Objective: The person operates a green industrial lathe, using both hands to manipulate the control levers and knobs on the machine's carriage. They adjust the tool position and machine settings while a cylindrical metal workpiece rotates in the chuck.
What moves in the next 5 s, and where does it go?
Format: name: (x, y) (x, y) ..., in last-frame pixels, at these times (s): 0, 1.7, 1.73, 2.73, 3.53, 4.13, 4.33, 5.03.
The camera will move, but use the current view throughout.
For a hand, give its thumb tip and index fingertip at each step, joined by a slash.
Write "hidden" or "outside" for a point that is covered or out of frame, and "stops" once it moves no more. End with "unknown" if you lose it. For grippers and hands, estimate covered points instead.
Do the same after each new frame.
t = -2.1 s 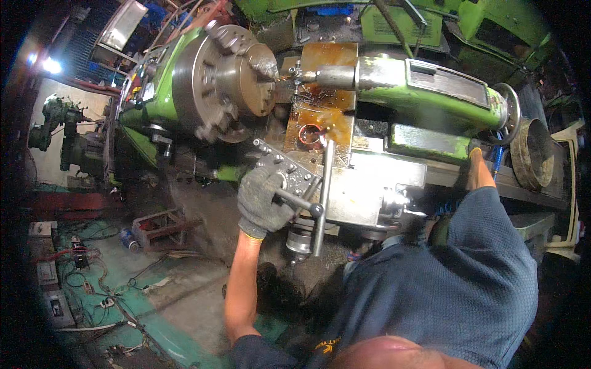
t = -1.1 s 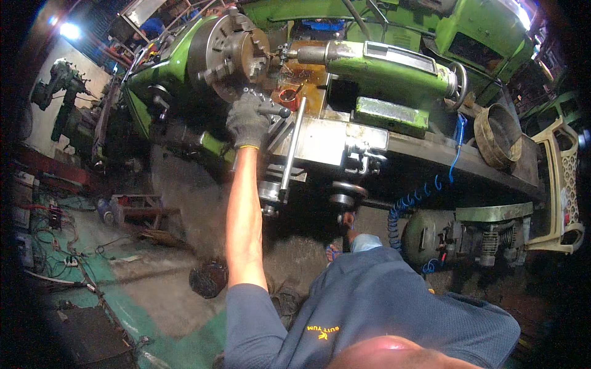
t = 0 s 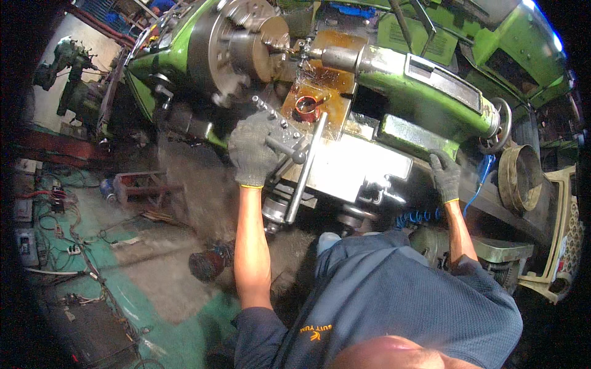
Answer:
left hand: (274, 134)/(273, 121) (290, 142)/(286, 125) (291, 142)/(286, 125) (292, 145)/(288, 123) (293, 145)/(288, 121) (288, 145)/(286, 120) (294, 145)/(286, 122) (288, 140)/(284, 121)
right hand: (433, 157)/(433, 154) (351, 151)/(360, 150) stops

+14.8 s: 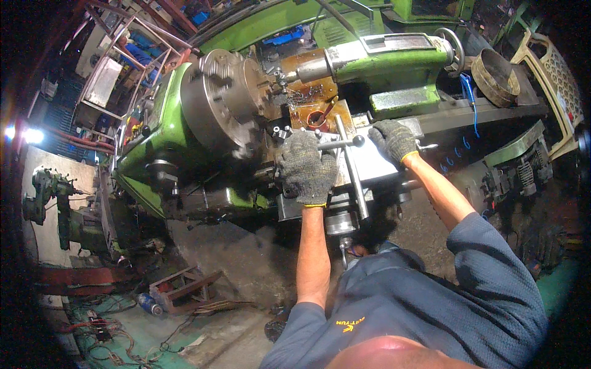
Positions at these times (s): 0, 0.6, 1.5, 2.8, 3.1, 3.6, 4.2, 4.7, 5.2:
left hand: (324, 153)/(312, 137) (328, 153)/(313, 137) (327, 148)/(316, 139) (325, 145)/(313, 135) (323, 146)/(312, 135) (280, 183)/(269, 174) (257, 215)/(267, 216) (251, 204)/(249, 207) (252, 208)/(250, 210)
right hand: (372, 133)/(378, 131) (373, 132)/(378, 129) (416, 150)/(414, 140) (369, 106)/(362, 101) (373, 132)/(369, 125) (372, 150)/(372, 136) (378, 149)/(379, 140) stops

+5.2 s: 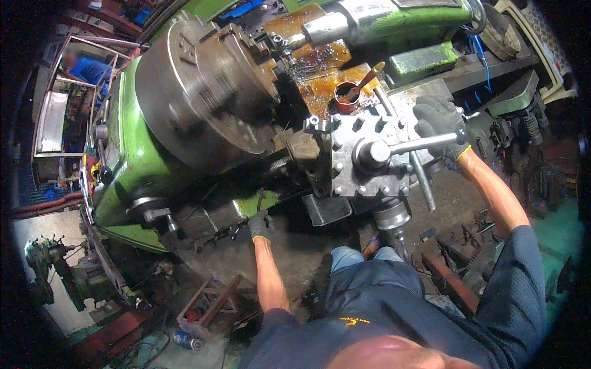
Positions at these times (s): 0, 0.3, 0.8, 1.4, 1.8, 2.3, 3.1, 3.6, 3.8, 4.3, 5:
thin bent metal lathe control lever: (260, 205) (259, 205) (269, 211) (275, 209) (275, 205) (291, 222) (291, 222) (291, 222) (291, 222) hidden hidden
left hand: (264, 209)/(263, 212) (267, 211)/(267, 214) (280, 223)/(278, 220) (290, 224)/(274, 219) (289, 215)/(283, 212) (346, 123)/(346, 107) (330, 125)/(333, 110) (347, 115)/(340, 109) (346, 116)/(342, 110) (348, 113)/(339, 109) (342, 118)/(340, 108)
right hand: (422, 125)/(422, 111) (422, 124)/(421, 111) (421, 123)/(420, 110) (423, 122)/(421, 109) (420, 125)/(420, 114) (409, 122)/(407, 105) (405, 121)/(403, 105) (410, 120)/(411, 107) stops

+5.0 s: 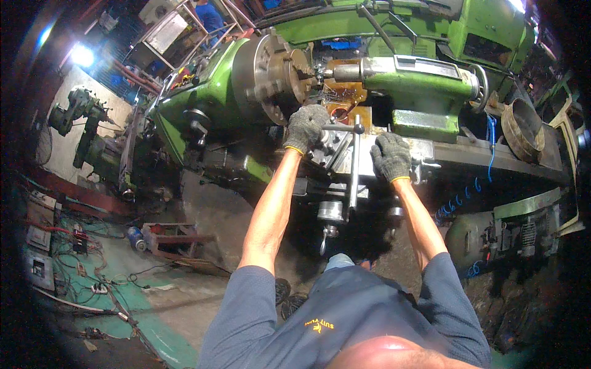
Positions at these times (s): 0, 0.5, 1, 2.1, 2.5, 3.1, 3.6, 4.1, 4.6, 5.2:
left hand: (322, 121)/(325, 115) (325, 117)/(323, 115) (324, 116)/(323, 115) (323, 116)/(323, 114) (324, 116)/(322, 113) (323, 118)/(322, 114) (380, 106)/(370, 100) (470, 210)/(471, 204) (447, 137)/(443, 133) (320, 120)/(320, 120)

